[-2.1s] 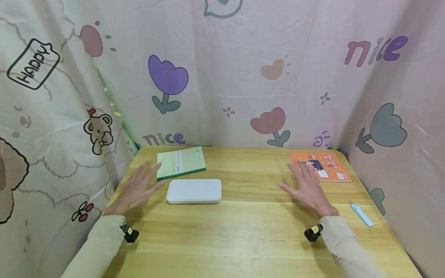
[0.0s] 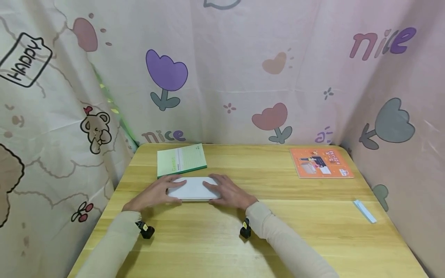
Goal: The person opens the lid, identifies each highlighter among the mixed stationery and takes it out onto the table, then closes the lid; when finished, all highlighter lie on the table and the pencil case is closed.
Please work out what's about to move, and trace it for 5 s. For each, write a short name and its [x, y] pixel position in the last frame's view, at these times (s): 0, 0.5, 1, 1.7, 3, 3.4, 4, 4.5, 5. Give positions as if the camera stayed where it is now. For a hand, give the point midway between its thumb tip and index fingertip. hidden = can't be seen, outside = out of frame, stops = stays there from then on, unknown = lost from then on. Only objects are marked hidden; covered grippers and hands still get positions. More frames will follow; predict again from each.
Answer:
peach highlighter: hidden hidden hidden hidden hidden hidden hidden [198, 181] [240, 162]
left hand: [177, 192] [177, 189] [174, 179] [167, 186] [176, 190] stops
right hand: [200, 194] [203, 192] [224, 187] [215, 176] [214, 169] [196, 188] [194, 186] [205, 180] [248, 164]

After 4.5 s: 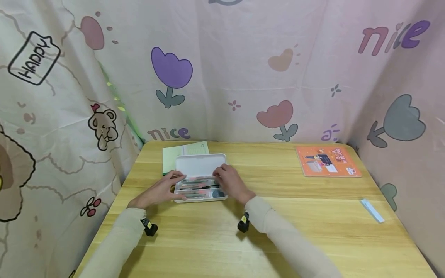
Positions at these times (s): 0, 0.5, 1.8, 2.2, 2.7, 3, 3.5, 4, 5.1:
peach highlighter: [203, 178] [245, 160] [261, 160] stops
pink highlighter: hidden [195, 186] [195, 186] [195, 186] [195, 186] [195, 186] [195, 186] [195, 186] [242, 168]
right hand: [209, 178] [253, 162] [269, 161] [269, 159] [243, 162] [219, 179] [203, 185] [198, 185] [248, 171]

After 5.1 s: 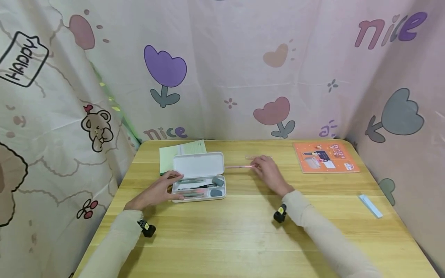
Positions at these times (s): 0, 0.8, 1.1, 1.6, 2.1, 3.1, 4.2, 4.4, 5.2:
pink highlighter: [239, 167] [261, 165] stops
green highlighter: [194, 180] [194, 180] [194, 180] [194, 180] [194, 180] [193, 181] [235, 166] [254, 168] [261, 174]
right hand: [246, 169] [269, 167] [269, 167] [268, 167] [262, 163] [199, 183] [242, 169] [261, 171] [269, 176]

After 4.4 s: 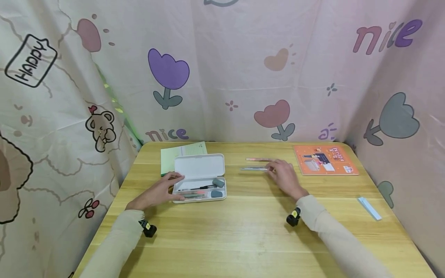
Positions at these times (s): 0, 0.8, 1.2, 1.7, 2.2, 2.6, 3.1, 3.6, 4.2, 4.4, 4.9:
green highlighter: [254, 169] [261, 175] stops
green highlighter: hidden [193, 196] [193, 196] [193, 196] [193, 196] [193, 196] [193, 196] [193, 196] [193, 196] [192, 195] [217, 180]
right hand: [262, 172] [269, 178] [268, 175] [231, 178] [197, 197] [197, 198] [196, 196] [195, 196] [195, 195] [195, 195] [225, 183]

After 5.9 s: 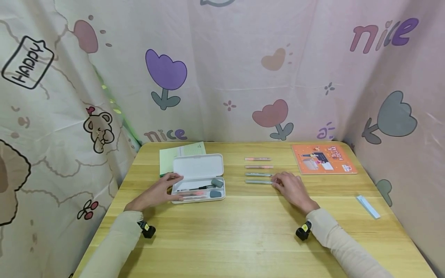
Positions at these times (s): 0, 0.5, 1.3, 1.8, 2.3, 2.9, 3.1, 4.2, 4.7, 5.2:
pink highlighter: [192, 194] [192, 194] [192, 194] [192, 194] [192, 194] [190, 195] [190, 194] [247, 181] [262, 190] [262, 190]
right hand: [269, 185] [269, 184] [253, 179] [205, 190] [195, 195] [195, 198] [196, 196] [253, 184] [269, 191] [269, 192]

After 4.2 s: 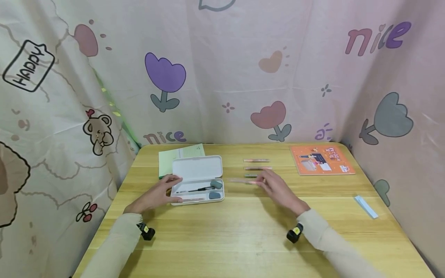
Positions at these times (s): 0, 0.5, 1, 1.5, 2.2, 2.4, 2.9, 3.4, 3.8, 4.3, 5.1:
pink highlighter: [245, 182] [260, 191] stops
right hand: [252, 185] [267, 192] [267, 193] [267, 193] [267, 194] [267, 193] [253, 183] [214, 188] [200, 197] [197, 199] [195, 194]

